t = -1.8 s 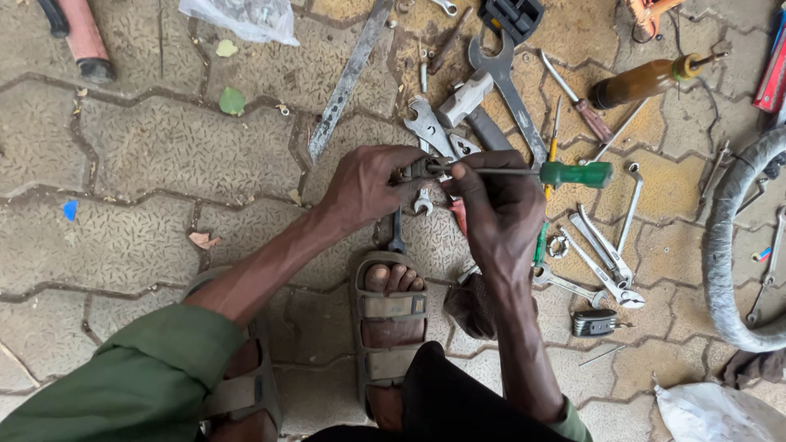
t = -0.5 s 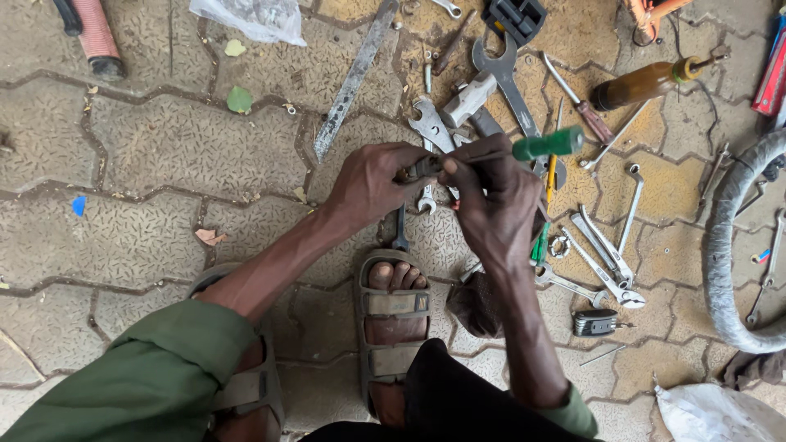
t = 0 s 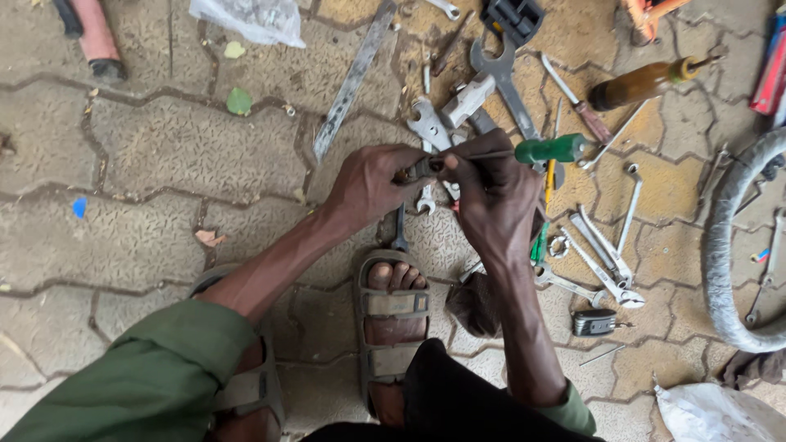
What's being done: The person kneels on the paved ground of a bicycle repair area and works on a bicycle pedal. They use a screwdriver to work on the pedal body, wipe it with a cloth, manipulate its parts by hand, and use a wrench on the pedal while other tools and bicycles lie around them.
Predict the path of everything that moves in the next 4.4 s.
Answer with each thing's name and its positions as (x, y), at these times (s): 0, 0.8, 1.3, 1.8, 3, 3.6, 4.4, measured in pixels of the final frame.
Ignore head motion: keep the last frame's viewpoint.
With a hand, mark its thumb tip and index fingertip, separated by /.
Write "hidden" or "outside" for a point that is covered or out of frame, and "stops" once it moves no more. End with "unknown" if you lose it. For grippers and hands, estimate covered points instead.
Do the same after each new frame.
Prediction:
green-handled screwdriver: (518, 152) (481, 182) (569, 159) (535, 199) (593, 186) (536, 194) (480, 224)
right hand: (453, 157)/(457, 158) (463, 168)/(454, 166) (477, 155)/(483, 153) (473, 174)/(479, 170) (533, 168)/(535, 167) (476, 173)/(483, 171) (468, 195)/(453, 206)

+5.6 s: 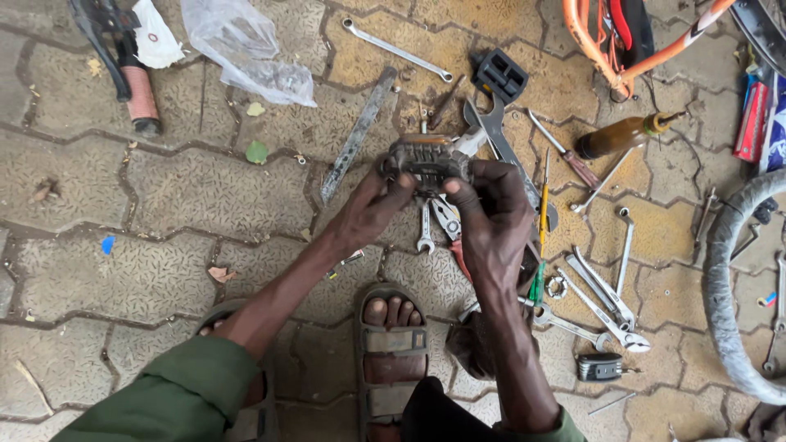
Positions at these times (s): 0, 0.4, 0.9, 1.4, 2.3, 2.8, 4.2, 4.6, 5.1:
worn grey pedal with orange reflector: (425, 163) (412, 163) (412, 158) (458, 171) (415, 180) (481, 124) (425, 138) (414, 122) (407, 131)
black crank arm with pedal spindle: hidden hidden hidden hidden (357, 123) (413, 155) (374, 100) (369, 103) (348, 160)
left hand: (407, 178)/(420, 153) (365, 148)/(386, 168) (368, 144)/(388, 158) (422, 168)/(409, 154) (385, 71)/(375, 59) (390, 140)/(410, 152) (380, 98)/(384, 99) (366, 91)/(385, 101) (358, 106)/(379, 123)
right hand: (448, 184)/(470, 173) (420, 194)/(447, 179) (436, 191)/(456, 177) (484, 185)/(494, 177) (449, 200)/(455, 181) (507, 148)/(516, 129) (473, 160)/(458, 158) (469, 151)/(484, 132) (416, 162)/(449, 128)

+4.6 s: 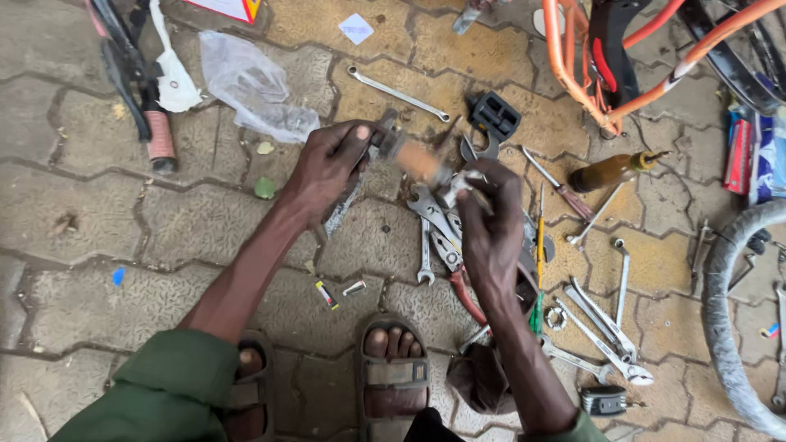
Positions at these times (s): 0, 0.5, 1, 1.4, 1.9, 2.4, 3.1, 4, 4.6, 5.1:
worn grey pedal with orange reflector: (415, 158) (408, 167) (398, 165) (398, 173) (399, 166) (388, 159) (396, 158) (429, 179) (462, 161) (473, 146)
black crank arm with pedal spindle: (372, 141) (351, 194) (350, 196) (347, 191) (349, 184) (335, 187) (344, 190) (358, 146) (381, 148) (390, 165)
left hand: (370, 131)/(387, 139) (362, 144)/(381, 159) (353, 149)/(376, 166) (356, 143)/(379, 149) (355, 138)/(375, 143) (345, 134)/(367, 141) (352, 137)/(375, 135) (335, 118)/(344, 89) (321, 129)/(365, 190) (340, 128)/(398, 131)
right hand: (467, 187)/(481, 169) (416, 196)/(447, 164) (399, 195)/(431, 164) (432, 197)/(429, 193) (415, 190)/(442, 159) (444, 212)/(428, 225) (423, 185)/(435, 179) (461, 183)/(464, 177) (490, 165)/(494, 157) (505, 147)/(508, 144)

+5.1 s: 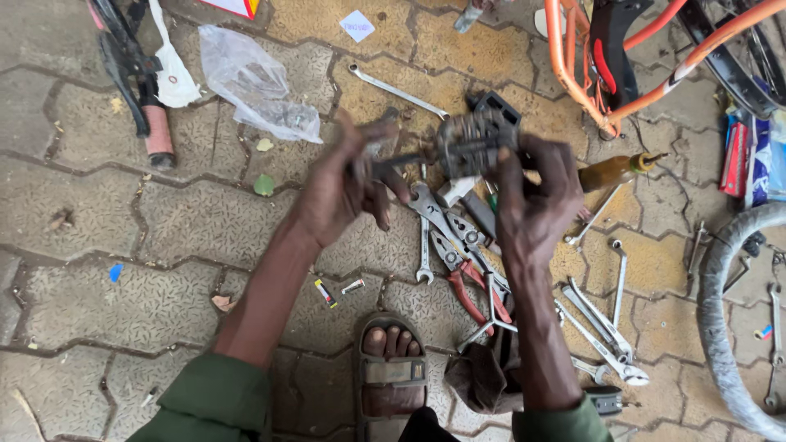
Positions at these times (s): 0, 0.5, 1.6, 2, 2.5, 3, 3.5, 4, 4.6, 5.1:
worn grey pedal with orange reflector: (474, 145) (477, 130) (467, 144) (422, 171) (398, 184) (391, 190) (389, 196) (394, 199) hidden hidden
black crank arm with pedal spindle: (391, 163) (400, 165) (381, 143) (370, 135) (350, 120) (341, 127) (354, 142) (343, 133) (270, 114) (290, 118)
left hand: (340, 126)/(398, 129) (371, 137)/(417, 129) (403, 158)/(397, 132) (369, 93)/(372, 148) (350, 98)/(364, 144) (339, 106)/(358, 145) (351, 111)/(360, 164) (341, 110)/(349, 151) (263, 76)/(289, 128) (289, 86)/(307, 138)
right hand: (505, 146)/(509, 144) (507, 144)/(512, 137) (496, 157)/(500, 146) (455, 186)/(465, 176) (438, 202)/(442, 174) (437, 206)/(441, 194) (437, 210)/(433, 203) (435, 200)/(433, 201) (435, 150)/(453, 126) (474, 377)/(499, 331)

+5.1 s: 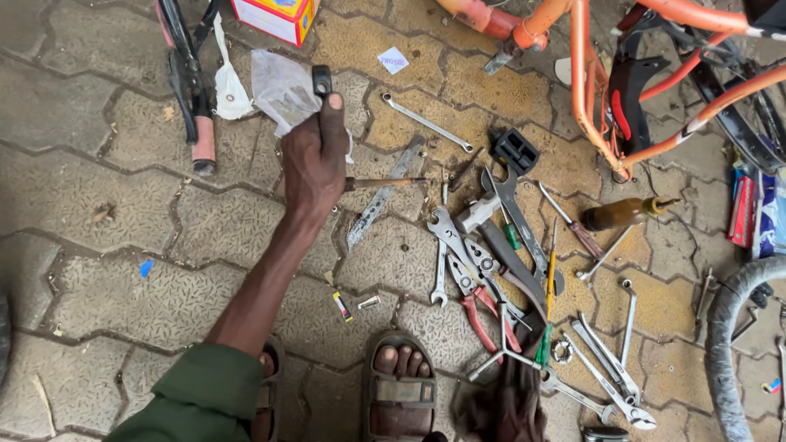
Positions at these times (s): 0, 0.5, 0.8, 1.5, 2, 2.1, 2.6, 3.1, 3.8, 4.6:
black crank arm with pedal spindle: (328, 135) (368, 143) (397, 166) (293, 114) (422, 164) (440, 192) (332, 149) (330, 175) stops
black plastic pedal: (515, 151) (515, 151) (515, 151) (515, 151) (515, 151) (515, 151) (515, 151) (508, 144) (496, 169) (401, 183)
dark brown cloth: (497, 411) (525, 282) (418, 271) (564, 279) (422, 289) (448, 309) (529, 346) (525, 340) stops
left hand: (331, 106)/(339, 155) (375, 113)/(368, 161) (412, 148)/(401, 176) (302, 74)/(310, 129) (426, 160)/(415, 185) (443, 187)/(433, 189) (344, 129)/(324, 167) (334, 153)/(321, 150) (406, 208)/(417, 165) (430, 199)/(411, 155)
right hand: (476, 407)/(504, 362) (558, 244)/(561, 221) (421, 243)/(416, 225) (538, 262)/(536, 247) (426, 253)/(405, 222) (401, 256)/(397, 259) (493, 332)/(496, 314) (481, 160)/(533, 124) (497, 163)/(496, 151) (462, 197)/(466, 184)

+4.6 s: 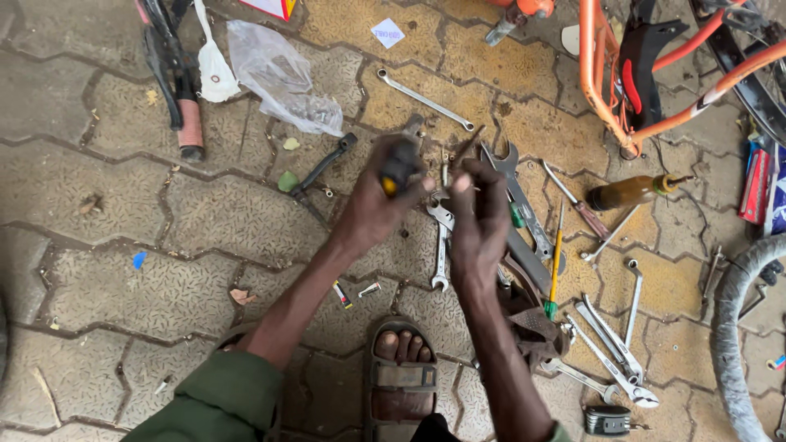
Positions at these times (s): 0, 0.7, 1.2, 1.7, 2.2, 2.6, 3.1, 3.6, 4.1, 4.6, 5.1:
black plastic pedal: (398, 167) (489, 206) (577, 201) (485, 200) (472, 204) (466, 201) (329, 138) (358, 146) (359, 143) (377, 178) (378, 178)
long flat metal blade: (411, 128) (411, 128) (411, 128) (411, 128) (411, 128) (411, 128) (411, 128) (393, 175) (425, 174) (450, 221) (427, 194)
left hand: (428, 182)/(408, 136) (371, 148)/(394, 147) (364, 144)/(393, 151) (371, 145)/(395, 157) (469, 258)/(476, 169) (466, 247)/(465, 175) (359, 141)/(332, 119) (389, 160)/(364, 130) (379, 155)/(359, 128) (391, 189)/(380, 169) (387, 192)/(377, 165)
right hand: (462, 180)/(467, 166) (484, 232)/(508, 186) (530, 206)/(569, 168) (480, 218)/(512, 177) (452, 244)/(476, 186) (445, 240)/(474, 177) (410, 218)/(385, 203) (379, 204)/(372, 187) (409, 189)/(385, 177) (461, 195)/(469, 174) (406, 196)/(408, 182)

